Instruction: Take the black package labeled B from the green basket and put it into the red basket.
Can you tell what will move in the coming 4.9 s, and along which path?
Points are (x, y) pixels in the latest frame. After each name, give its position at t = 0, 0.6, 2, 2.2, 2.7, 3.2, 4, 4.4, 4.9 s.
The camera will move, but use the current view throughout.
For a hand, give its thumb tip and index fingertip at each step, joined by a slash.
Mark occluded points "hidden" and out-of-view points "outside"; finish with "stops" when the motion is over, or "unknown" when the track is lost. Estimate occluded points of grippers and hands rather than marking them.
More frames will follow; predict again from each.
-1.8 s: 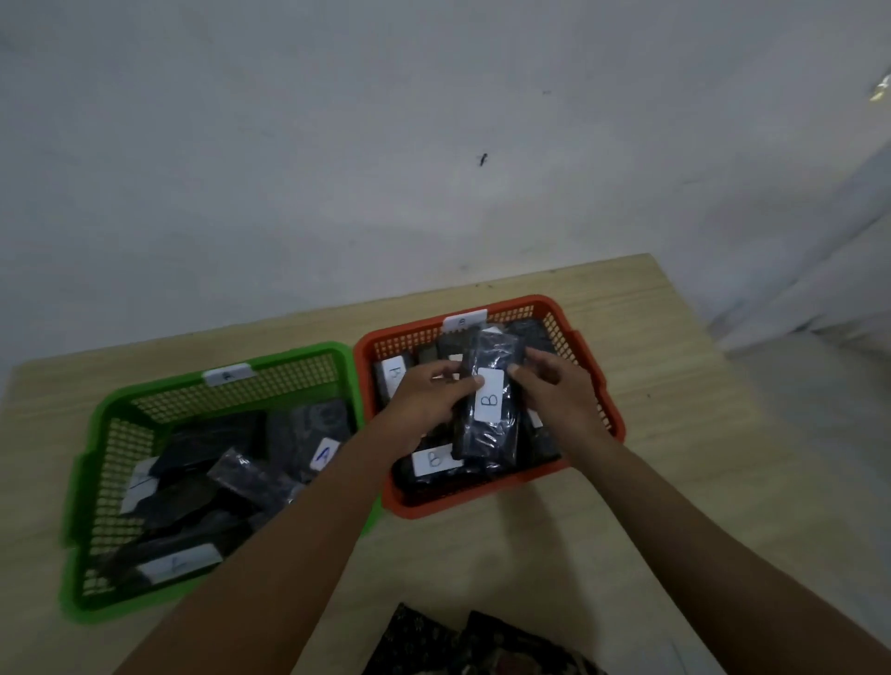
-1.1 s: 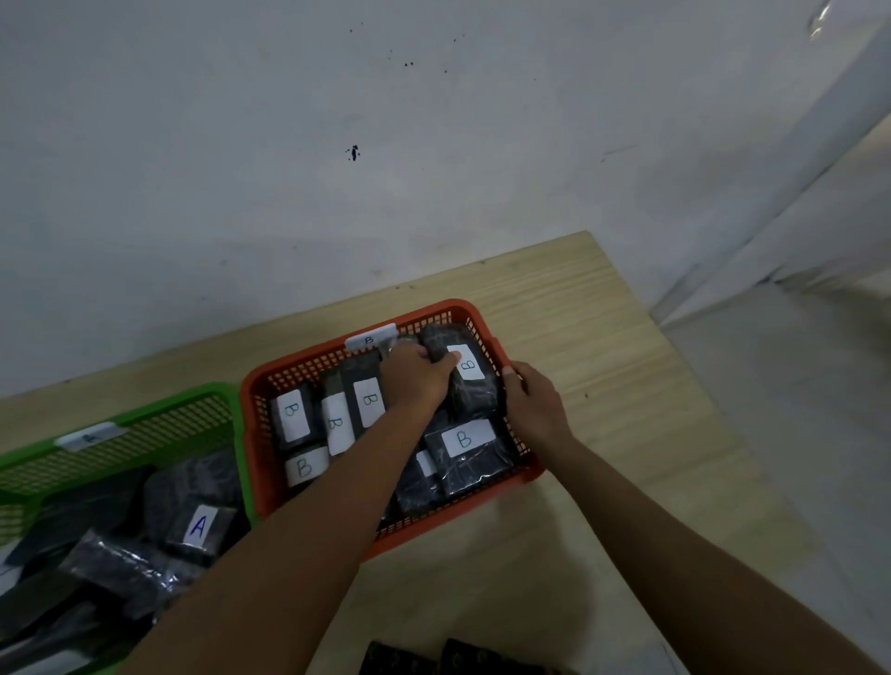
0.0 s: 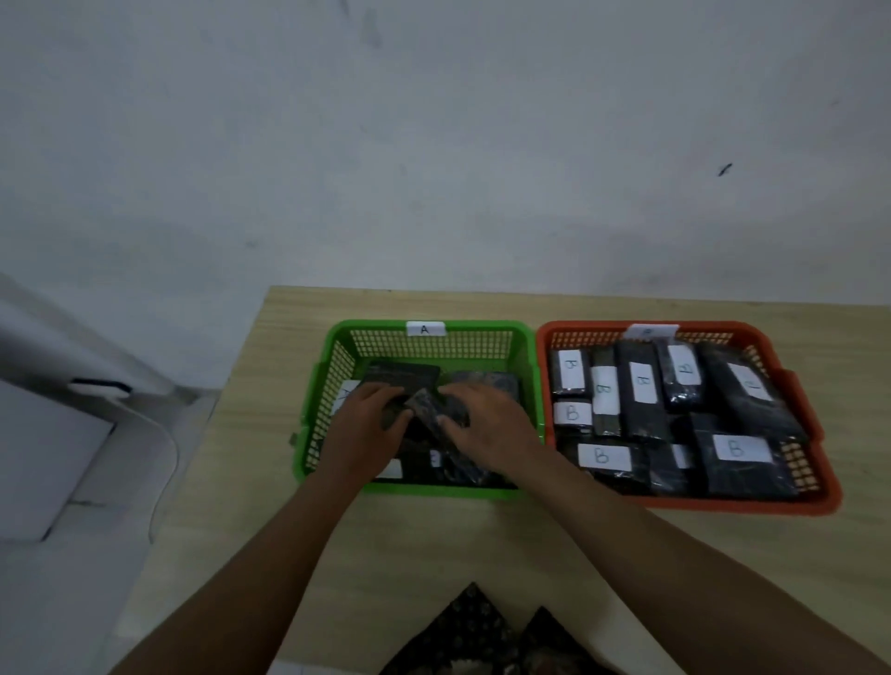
narrow black package labeled B: (444, 431) (412, 423) (412, 423) (412, 423) (412, 423) (425, 431) (446, 357) (613, 389) (609, 378)
medium black package labeled A: hidden hidden (374, 424) (377, 396) (385, 383) stops
left hand: (408, 412)/(399, 390) (371, 385)/(369, 360) (322, 376)/(325, 350) (332, 366)/(331, 348) (354, 366)/(351, 365) (357, 387)/(357, 364) (446, 381)/(447, 374) (564, 377)/(557, 366) (550, 374)/(550, 375)
right hand: (438, 416)/(441, 386) (393, 399)/(392, 386) (403, 422)/(376, 406) (384, 385)/(372, 376) (401, 365)/(397, 348) (421, 406)/(437, 378) (461, 353)/(487, 334) (614, 375)/(639, 355) (611, 368)/(614, 362)

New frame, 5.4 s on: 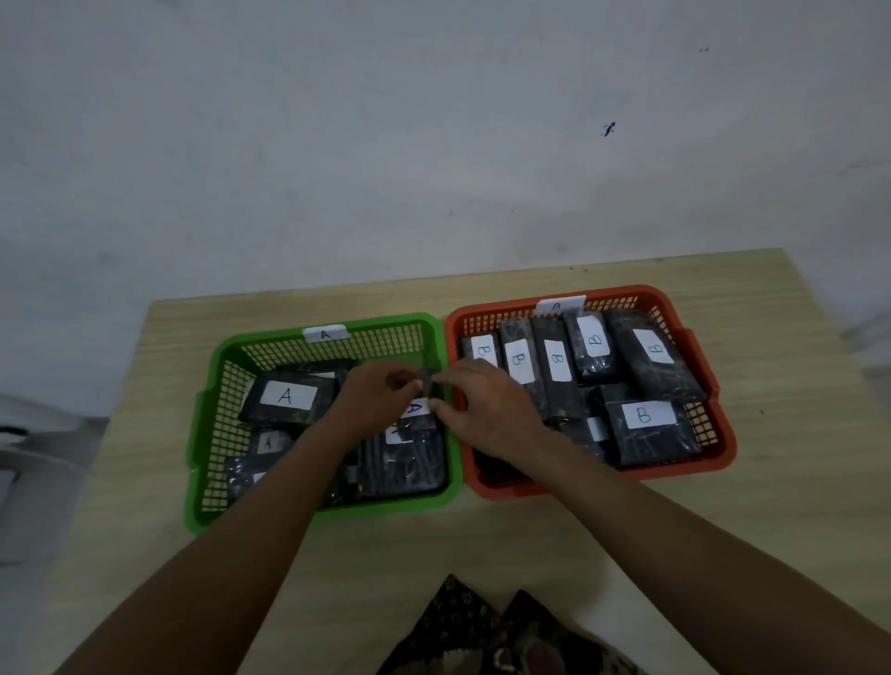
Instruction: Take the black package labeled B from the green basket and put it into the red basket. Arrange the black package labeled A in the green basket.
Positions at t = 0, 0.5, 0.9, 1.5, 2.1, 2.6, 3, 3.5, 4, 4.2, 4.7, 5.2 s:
small black package labeled A: (418, 409) (405, 400) (402, 362) (389, 354) stops
long black package labeled A: (260, 477) (260, 477) (260, 477) (260, 477) (260, 477) (260, 477) (260, 477) (248, 480) (340, 416) (345, 441) (302, 436) (302, 436)
small black package labeled A: hidden hidden hidden hidden hidden hidden hidden hidden (304, 437) (308, 441) (308, 427) (281, 414)
left hand: (420, 381)/(422, 378) (394, 412)/(391, 395) (352, 348)/(341, 317) (336, 322)/(332, 336) (240, 343)/(218, 323) (206, 359)/(222, 380) (206, 362)/(220, 383) (221, 388)/(209, 359) (317, 443)/(315, 422) (325, 452)/(312, 435) (324, 430)/(302, 428) (254, 403)/(276, 409)
right hand: (432, 401)/(434, 373) (416, 433)/(400, 399) (411, 386)/(404, 340) (407, 366)/(391, 349) (289, 389)/(314, 374) (299, 383)/(293, 359) (303, 401)/(299, 371) (295, 470)/(290, 454) (396, 411)/(396, 367) (403, 450)/(412, 420) (347, 428)/(342, 410) (285, 418)/(294, 387)

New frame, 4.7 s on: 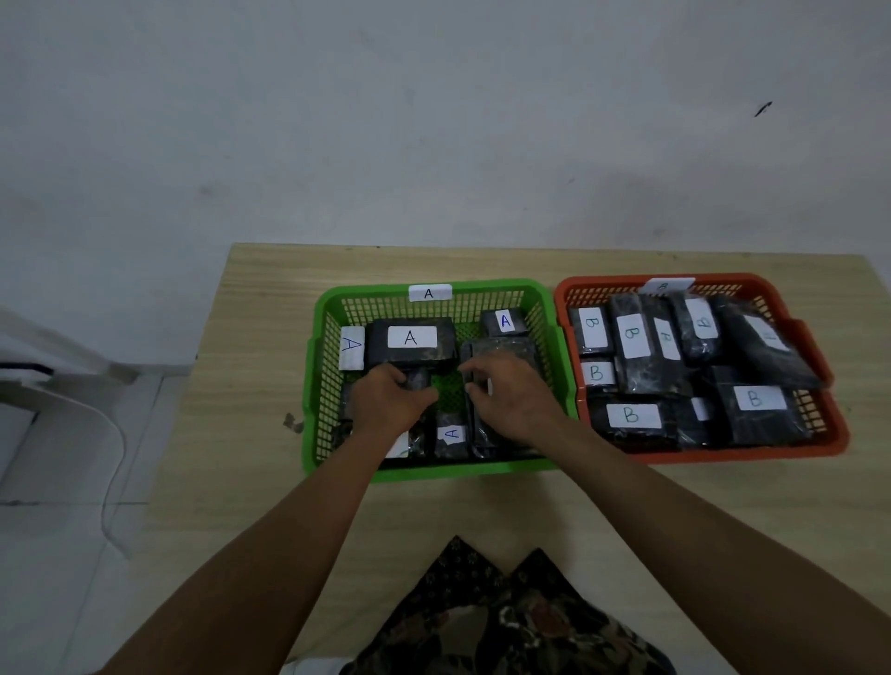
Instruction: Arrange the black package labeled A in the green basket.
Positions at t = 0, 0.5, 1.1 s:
small black package labeled A: (415, 381) (401, 364) (406, 396)
left hand: (434, 386)/(407, 383) (377, 350)/(392, 359) (321, 366)/(316, 341)
right hand: (467, 384)/(458, 366) (411, 367)/(414, 338) (416, 396)/(393, 378)

